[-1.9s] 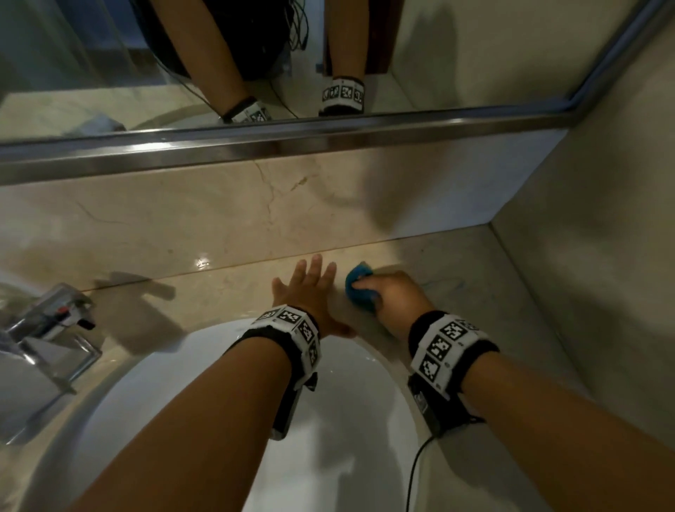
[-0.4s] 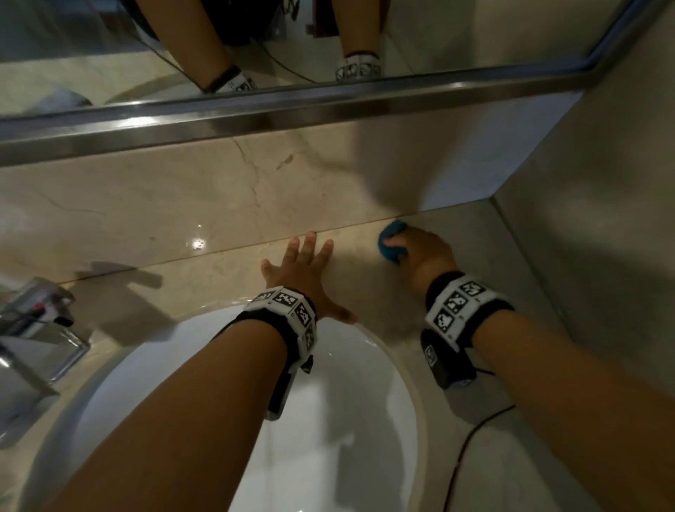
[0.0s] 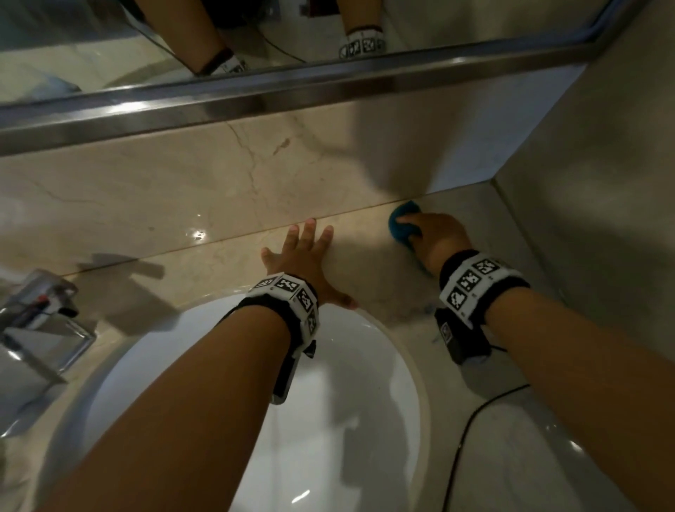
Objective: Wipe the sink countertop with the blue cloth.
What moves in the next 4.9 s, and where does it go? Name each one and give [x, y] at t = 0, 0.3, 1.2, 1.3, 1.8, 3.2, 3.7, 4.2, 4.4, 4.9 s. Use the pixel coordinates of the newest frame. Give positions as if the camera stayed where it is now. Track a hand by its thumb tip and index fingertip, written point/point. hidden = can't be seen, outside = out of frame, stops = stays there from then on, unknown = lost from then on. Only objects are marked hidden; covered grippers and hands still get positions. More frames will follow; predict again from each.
blue cloth: [403, 224] [379, 253] [394, 229] [392, 234] [398, 247] [392, 235] [391, 236] [390, 232] [439, 205] [466, 222]
left hand: [355, 306]/[330, 225] [356, 305]/[331, 225] [356, 306]/[331, 225] [355, 305]/[330, 224] [357, 306]/[331, 225] [377, 314]/[362, 224] stops
right hand: [407, 231]/[400, 216] [387, 260]/[378, 241] [402, 235]/[397, 219] [400, 245]/[388, 221] [407, 254]/[392, 237] [386, 252]/[388, 237] [389, 249]/[393, 242] [379, 244]/[397, 243] [439, 221]/[433, 200] [463, 225]/[462, 205]

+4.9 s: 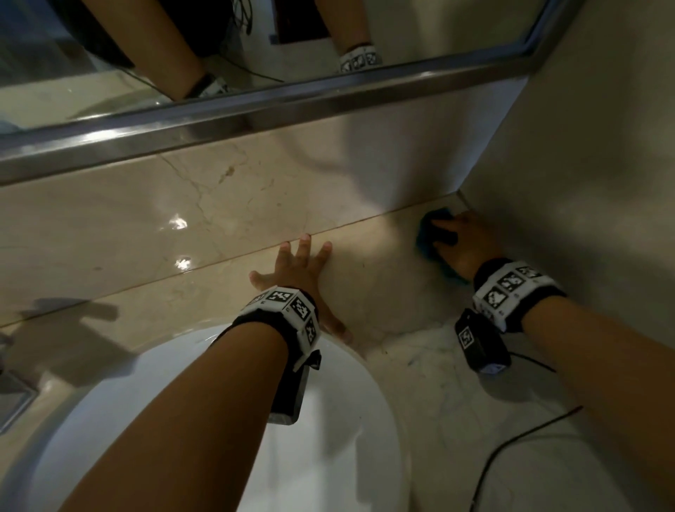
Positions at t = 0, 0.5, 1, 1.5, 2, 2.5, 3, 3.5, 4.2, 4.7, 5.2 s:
blue cloth: [435, 236] [438, 241] [401, 271] [357, 285] [372, 288] [388, 318] [402, 337] [396, 367] [414, 344] [409, 275] [453, 256]
left hand: [348, 339]/[329, 243] [347, 338]/[330, 243] [347, 338]/[330, 242] [345, 331]/[330, 242] [347, 337]/[333, 247] [362, 358]/[339, 270] [363, 357]/[341, 266] [361, 357]/[341, 265] [363, 350]/[363, 259] [370, 355]/[365, 258] [367, 354]/[363, 256]
right hand: [432, 240]/[430, 219] [433, 246]/[437, 237] [411, 276]/[405, 261] [363, 297]/[370, 287] [379, 299]/[363, 294] [401, 321]/[379, 312] [407, 342]/[395, 324] [413, 364]/[387, 356] [425, 348]/[402, 331] [421, 279]/[404, 265] [436, 261]/[457, 262]

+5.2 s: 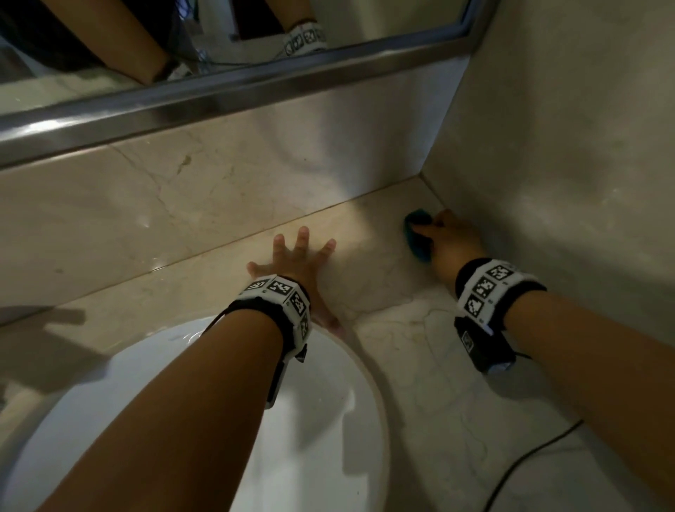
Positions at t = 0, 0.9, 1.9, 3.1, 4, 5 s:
blue cloth: [419, 234] [392, 296] [413, 311] [382, 334] [443, 280] [458, 343]
left hand: [343, 334]/[334, 241] [343, 332]/[338, 246] [360, 359]/[353, 259] [354, 355]/[352, 267] [373, 362]/[354, 265] [366, 359]/[357, 273]
right hand: [403, 241]/[423, 239] [402, 304]/[381, 287] [419, 321]/[399, 296] [387, 339]/[370, 324] [456, 296]/[436, 270] [466, 355]/[448, 323]

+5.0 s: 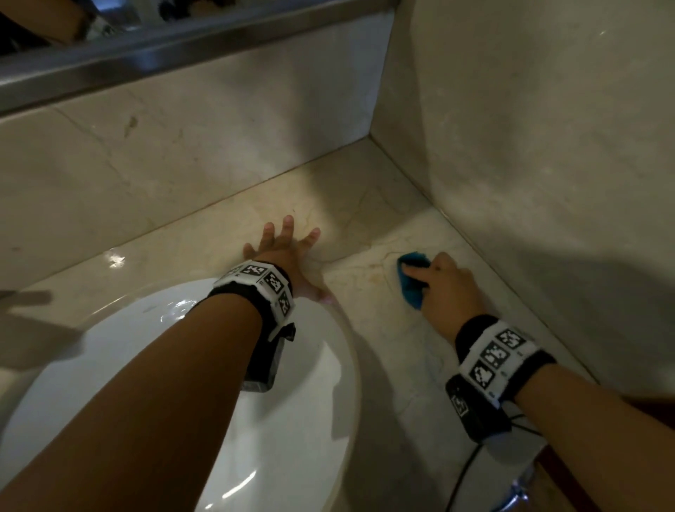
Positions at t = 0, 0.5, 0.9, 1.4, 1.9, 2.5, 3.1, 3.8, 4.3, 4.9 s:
blue cloth: [412, 279] [378, 313] [350, 274] [342, 284] [396, 235] [386, 186] [366, 243] [399, 241] [391, 281] [404, 277]
left hand: [331, 301]/[317, 228] [322, 295]/[313, 232] [319, 296]/[311, 232] [321, 297]/[312, 231] [335, 294]/[313, 225] [340, 299]/[315, 221] [341, 299]/[315, 220] [341, 301]/[316, 222] [336, 303]/[317, 241] [338, 310]/[317, 244]
right hand: [420, 287]/[403, 263] [384, 320]/[362, 296] [342, 302]/[347, 287] [334, 296]/[348, 291] [400, 242]/[391, 222] [392, 204]/[387, 174] [366, 246]/[358, 228] [407, 244]/[392, 235] [399, 282]/[384, 272] [410, 280]/[399, 265]

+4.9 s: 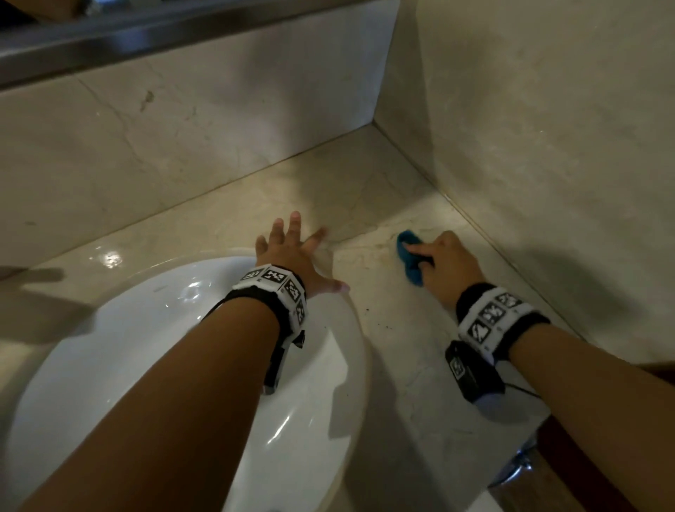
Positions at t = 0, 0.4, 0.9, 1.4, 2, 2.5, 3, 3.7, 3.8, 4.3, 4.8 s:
blue cloth: [411, 257] [384, 328] [386, 335] [405, 280] [418, 266] [429, 239] [390, 239] [441, 228] [440, 227] [428, 273] [430, 282]
left hand: [347, 287]/[326, 224] [349, 287]/[327, 221] [364, 285]/[331, 218] [365, 292]/[339, 214] [366, 291]/[339, 214] [367, 292]/[340, 214] [368, 292]/[340, 213] [369, 288]/[345, 209] [369, 289]/[346, 209] [369, 314]/[369, 251] [374, 321]/[371, 250]
right hand: [418, 258]/[406, 245] [374, 332]/[395, 325] [393, 335]/[387, 336] [412, 281]/[408, 277] [434, 269]/[410, 255] [426, 250]/[429, 226] [404, 247]/[385, 230] [454, 244]/[437, 221] [452, 242]/[435, 219] [440, 282]/[422, 263] [442, 290]/[425, 271]

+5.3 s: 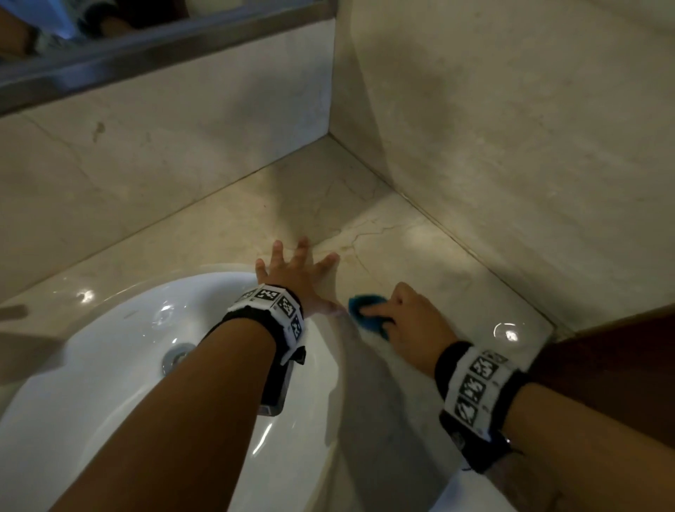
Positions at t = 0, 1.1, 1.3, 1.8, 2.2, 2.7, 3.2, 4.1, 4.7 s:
blue cloth: [369, 314] [434, 265] [417, 285] [440, 292] [453, 292] [439, 304] [398, 315] [451, 299] [450, 322]
left hand: [343, 311]/[336, 251] [353, 320]/[336, 248] [354, 320]/[336, 246] [353, 319]/[336, 246] [354, 319]/[336, 244] [354, 320]/[337, 244] [356, 343]/[356, 263] [374, 347]/[373, 269] [374, 349]/[375, 266]
right hand: [381, 315]/[359, 301] [443, 276]/[428, 259] [427, 295]/[412, 278] [445, 305]/[433, 284] [459, 306]/[450, 285] [446, 315]/[432, 294] [410, 324]/[393, 304] [463, 318]/[443, 287] [470, 334]/[442, 306]

